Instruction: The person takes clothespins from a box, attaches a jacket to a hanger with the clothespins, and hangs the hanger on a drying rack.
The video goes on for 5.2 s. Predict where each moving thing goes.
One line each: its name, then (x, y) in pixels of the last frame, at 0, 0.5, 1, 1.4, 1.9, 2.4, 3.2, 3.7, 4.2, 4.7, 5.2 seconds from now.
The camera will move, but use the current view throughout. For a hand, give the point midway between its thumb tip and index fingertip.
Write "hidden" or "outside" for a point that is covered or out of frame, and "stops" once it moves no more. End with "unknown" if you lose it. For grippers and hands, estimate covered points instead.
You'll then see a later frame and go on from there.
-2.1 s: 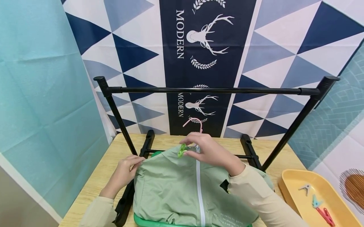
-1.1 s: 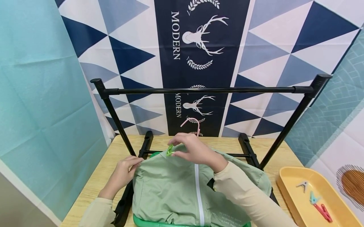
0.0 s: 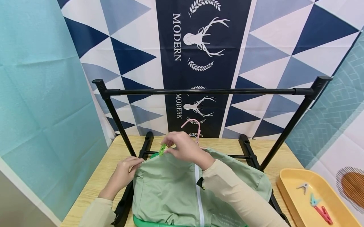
right hand: (169, 148) (166, 147) (165, 149) (165, 149) (162, 148) (165, 150) (175, 151) (181, 153) (192, 155) (203, 154) (212, 153)

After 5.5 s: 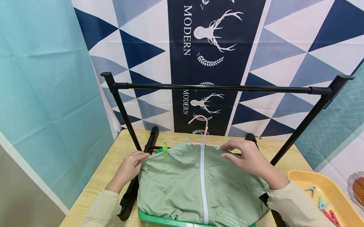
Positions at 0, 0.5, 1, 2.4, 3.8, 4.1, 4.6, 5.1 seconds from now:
right hand: (228, 152) (238, 154) (253, 156) (290, 164) (313, 182) (313, 183) unknown

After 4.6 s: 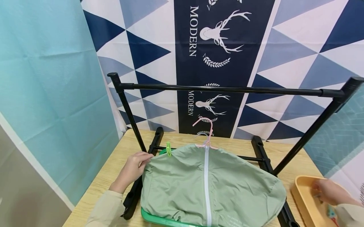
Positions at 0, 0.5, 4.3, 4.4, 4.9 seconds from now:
gray clothespin: (318, 197) (315, 197) hidden (311, 193) (305, 176)

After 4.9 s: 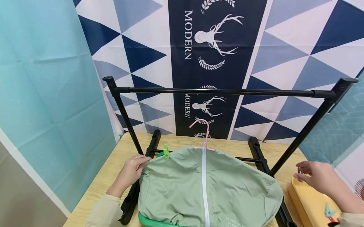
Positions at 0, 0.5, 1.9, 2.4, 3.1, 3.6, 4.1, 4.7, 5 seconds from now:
gray clothespin: (300, 175) (288, 166) (262, 157) (259, 156) (255, 150) (255, 150) (252, 158) (248, 160) (246, 162)
right hand: (302, 172) (291, 164) (268, 154) (265, 156) (265, 150) (265, 149) (263, 155) (258, 156) (256, 158)

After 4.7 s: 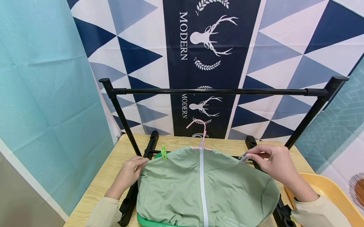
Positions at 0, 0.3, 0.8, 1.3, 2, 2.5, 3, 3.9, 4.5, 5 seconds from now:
green clothespin: (164, 153) (164, 153) (164, 153) (164, 153) (164, 153) (165, 146) (172, 134) (214, 106) (220, 102) (220, 102)
gray clothespin: (243, 158) (242, 160) (240, 162) (243, 160) (243, 160) (250, 157) (264, 151) (323, 140) (330, 141) (330, 138)
light green zip jacket: (202, 189) (202, 189) (202, 189) (202, 189) (203, 188) (204, 186) (211, 179) (245, 161) (247, 157) (248, 156)
pink hanger: (204, 136) (204, 136) (204, 136) (204, 136) (207, 136) (212, 131) (227, 122) (286, 102) (297, 100) (297, 98)
pink zip jacket: hidden hidden hidden hidden hidden hidden hidden (179, 206) (175, 197) (168, 195)
green plastic basket: (159, 224) (159, 224) (159, 224) (159, 224) (159, 224) (159, 224) (159, 224) (194, 211) (183, 204) (174, 200)
left hand: (152, 163) (153, 163) (152, 164) (153, 162) (152, 162) (152, 155) (143, 154) (154, 179) (146, 176) (141, 175)
right hand: (253, 154) (252, 156) (248, 157) (248, 159) (252, 168) (256, 166) (271, 158) (323, 151) (328, 151) (330, 148)

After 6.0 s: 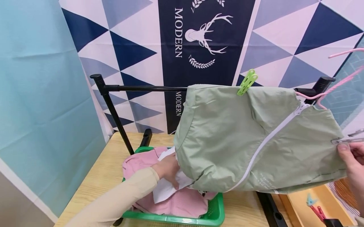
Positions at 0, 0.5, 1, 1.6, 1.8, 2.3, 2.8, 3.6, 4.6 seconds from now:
green clothespin: (247, 83) (248, 92) (259, 85) (254, 101) (258, 97) (257, 99) (259, 101) (258, 103) (253, 105)
gray clothespin: (349, 137) (357, 144) (363, 151) (353, 162) (354, 161) (356, 165) (358, 162) (344, 157) (343, 159)
light green zip jacket: (259, 141) (266, 145) (267, 139) (266, 149) (268, 148) (269, 150) (274, 154) (275, 161) (273, 161)
pink hanger: (330, 90) (331, 98) (340, 102) (326, 117) (330, 114) (330, 116) (322, 111) (307, 109) (305, 112)
right hand: (348, 144) (357, 151) (358, 157) (351, 170) (352, 169) (354, 172) (360, 171) (355, 166) (312, 159)

